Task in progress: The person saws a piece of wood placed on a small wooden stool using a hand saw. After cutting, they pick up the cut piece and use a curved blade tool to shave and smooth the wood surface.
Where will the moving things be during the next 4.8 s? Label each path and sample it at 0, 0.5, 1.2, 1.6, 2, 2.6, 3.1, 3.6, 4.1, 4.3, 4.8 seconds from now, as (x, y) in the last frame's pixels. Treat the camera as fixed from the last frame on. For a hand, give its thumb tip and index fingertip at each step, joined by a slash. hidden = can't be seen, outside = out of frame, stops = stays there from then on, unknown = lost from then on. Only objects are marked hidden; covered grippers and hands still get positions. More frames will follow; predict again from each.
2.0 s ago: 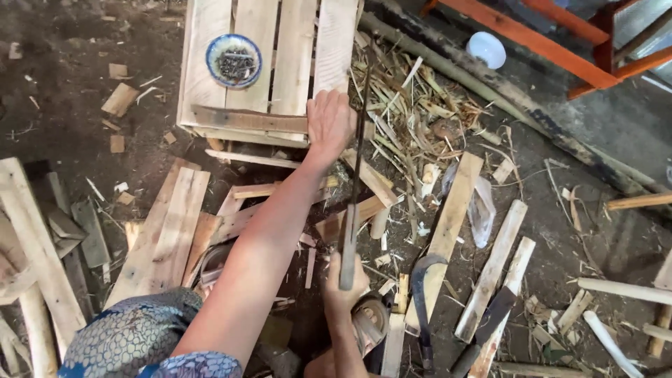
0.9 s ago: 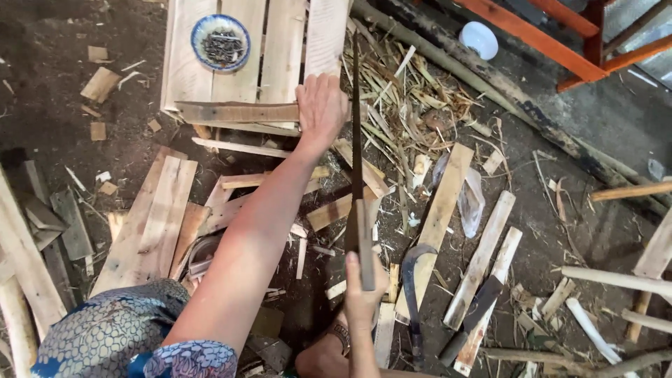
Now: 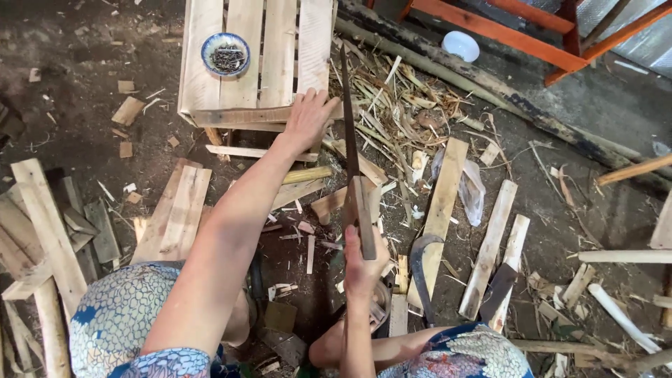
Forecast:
hand saw with wooden handle: (353, 163) (370, 164) (376, 165) (374, 164) (364, 162) (348, 155) (346, 153) (344, 141) (341, 135) (344, 139) (339, 147)
left hand: (330, 120)/(336, 99) (337, 111)/(347, 103) (330, 92)/(339, 92) (349, 115)/(345, 105) (340, 118)/(341, 99) (330, 98)/(328, 104) (335, 101)/(329, 108) (338, 103)/(332, 109) (331, 104)/(326, 110) (334, 107)/(328, 114) (339, 107)/(329, 116)
right hand: (353, 223)/(347, 234) (360, 232)/(355, 245) (363, 238)/(363, 243) (363, 236)/(364, 240) (356, 235)/(355, 244) (346, 224)/(343, 226) (342, 223)/(341, 232) (337, 196)/(335, 214) (330, 194)/(331, 193) (331, 198)/(335, 196) (313, 199)/(311, 214)

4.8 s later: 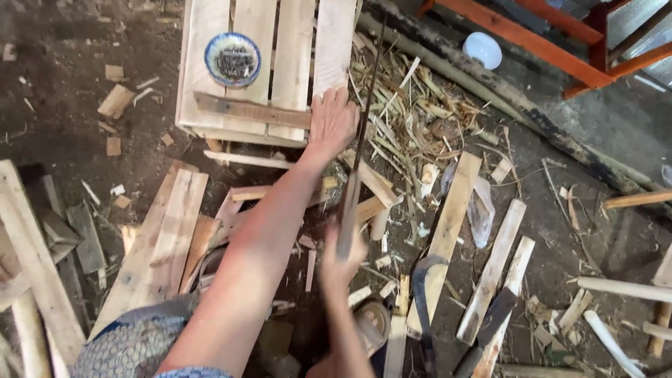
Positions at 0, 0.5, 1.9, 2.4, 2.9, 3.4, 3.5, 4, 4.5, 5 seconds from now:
hand saw with wooden handle: (357, 160) (363, 149) (359, 150) (358, 144) (358, 151) (357, 168) (357, 181) (362, 159) (356, 158) (343, 195)
right hand: (326, 215)/(323, 231) (343, 210)/(338, 224) (342, 209)/(345, 222) (333, 203)/(334, 217) (336, 212)/(335, 221) (334, 227)/(329, 241) (338, 253)/(335, 268) (343, 218)/(343, 217) (332, 215)/(331, 227) (320, 248)/(319, 257)

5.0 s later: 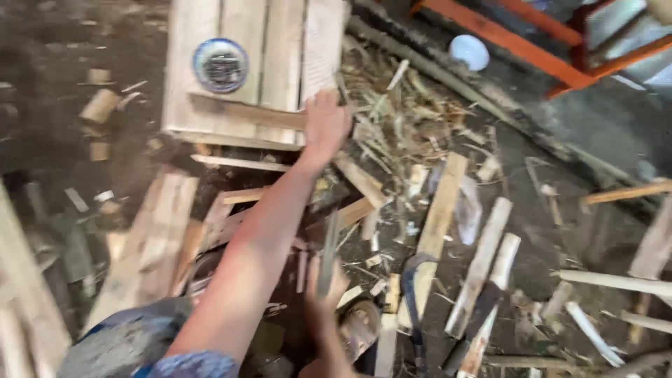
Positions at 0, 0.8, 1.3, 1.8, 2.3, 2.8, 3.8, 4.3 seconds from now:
hand saw with wooden handle: (336, 202) (405, 204) (407, 230) (425, 293) stops
brown wooden slat: (275, 117) (271, 124) (297, 148) (337, 225) (335, 261) (348, 264) (320, 252) (290, 228)
left hand: (352, 113)/(343, 117) (344, 113)/(329, 120) (379, 137)/(390, 116) (405, 229)/(402, 226) (418, 266)/(399, 266) (414, 274)/(394, 268) (370, 244)/(348, 237) (328, 208)/(327, 204)
right hand: (312, 256)/(312, 265) (376, 267)/(373, 274) (386, 278)/(394, 269) (429, 260)/(487, 204) (433, 261)/(437, 244) (439, 256)/(428, 239) (409, 264)/(418, 223) (452, 329)/(454, 329)

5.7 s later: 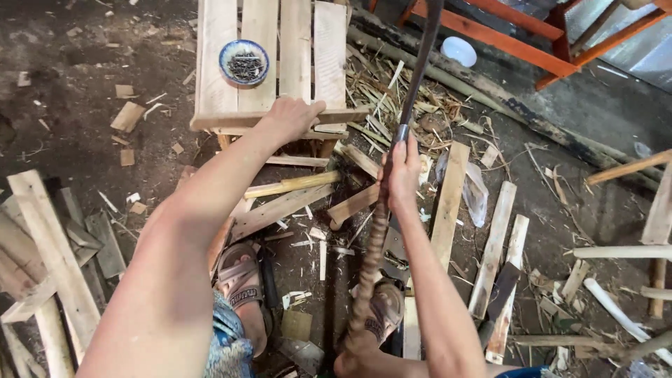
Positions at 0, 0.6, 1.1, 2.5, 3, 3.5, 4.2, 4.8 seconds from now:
brown wooden slat: (280, 119) (284, 113) (282, 111) (285, 119) (274, 116) (292, 110) (288, 118) (313, 111)
long-handled curved billhook: (393, 168) (362, 205) (360, 204) (362, 205) (357, 205) (364, 204) (365, 199) (374, 208)
left hand: (315, 119)/(320, 106) (324, 115)/(330, 107) (325, 113)/(328, 105) (324, 119)/(326, 114) (318, 115)/(319, 112) (323, 107)/(327, 100) (318, 112)/(329, 113) (327, 107)/(324, 103)
right hand: (403, 142)/(404, 128) (366, 199)/(360, 192) (363, 197)/(360, 189) (367, 199)/(363, 190) (358, 200)/(354, 193) (359, 199)/(362, 185) (363, 193)/(362, 188) (368, 207)/(374, 194)

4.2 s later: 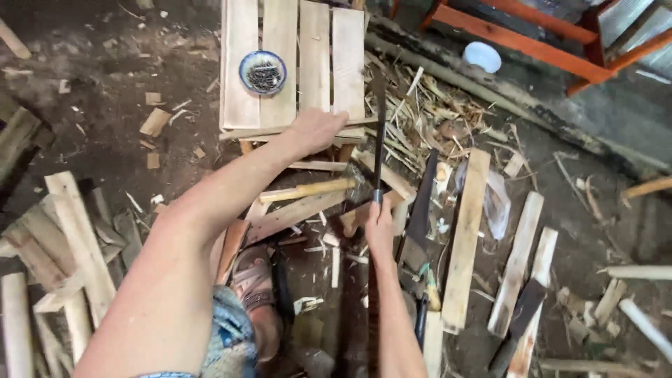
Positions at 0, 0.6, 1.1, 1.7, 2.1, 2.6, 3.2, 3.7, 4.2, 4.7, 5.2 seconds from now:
brown wooden slat: (300, 128) (324, 121) (308, 118) (297, 129) (305, 104) (306, 111) (301, 105) (306, 104) (318, 97) (330, 137) (320, 117)
long-handled curved billhook: (377, 208) (386, 218) (383, 208) (374, 210) (378, 204) (373, 202) (375, 199) (379, 196) (386, 195) (397, 210) (398, 213)
left hand: (330, 121)/(341, 122) (338, 117)/(335, 113) (334, 120)/(326, 108) (329, 129)/(316, 126) (343, 103)/(320, 100) (340, 113)/(324, 111) (327, 104)/(322, 102) (331, 104)/(326, 101) (342, 98)/(334, 89) (339, 119)/(330, 135) (326, 113)/(320, 116)
right hand: (375, 202)/(374, 197) (380, 217)/(386, 203) (376, 202)/(384, 192) (369, 204)/(366, 210) (376, 198)/(369, 196) (369, 190)/(366, 198) (373, 194)/(370, 198) (379, 193)/(376, 191) (385, 192)/(379, 192) (401, 203)/(392, 208) (404, 205)/(390, 216)

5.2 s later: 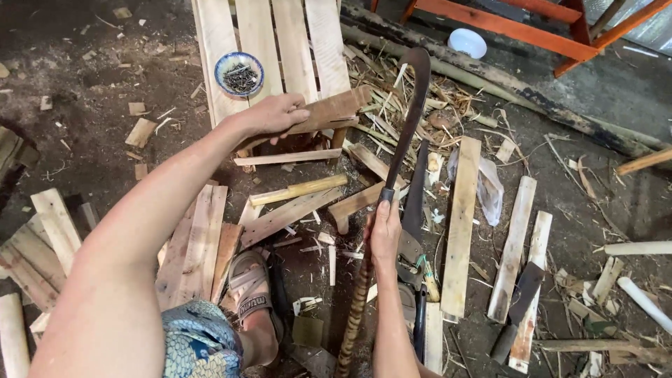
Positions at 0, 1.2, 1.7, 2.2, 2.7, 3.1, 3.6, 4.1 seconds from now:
brown wooden slat: (299, 120) (279, 115) (280, 117) (279, 122) (311, 141) (323, 138) (320, 161) (364, 202)
long-handled curved billhook: (382, 208) (388, 203) (391, 183) (388, 201) (445, 251) (449, 268) (436, 280) (446, 296)
left hand: (305, 115)/(300, 120) (313, 110)/(304, 113) (313, 111)/(303, 111) (316, 116)/(304, 115) (321, 145)/(326, 141) (321, 143)/(323, 138) (328, 150)/(333, 132) (374, 194)/(385, 159)
right hand: (388, 200)/(375, 212) (385, 203)/(392, 184) (384, 181)/(397, 153) (379, 202)/(394, 177) (446, 237)/(451, 239) (452, 261)/(464, 263) (439, 232)/(456, 226) (381, 191)/(378, 195)

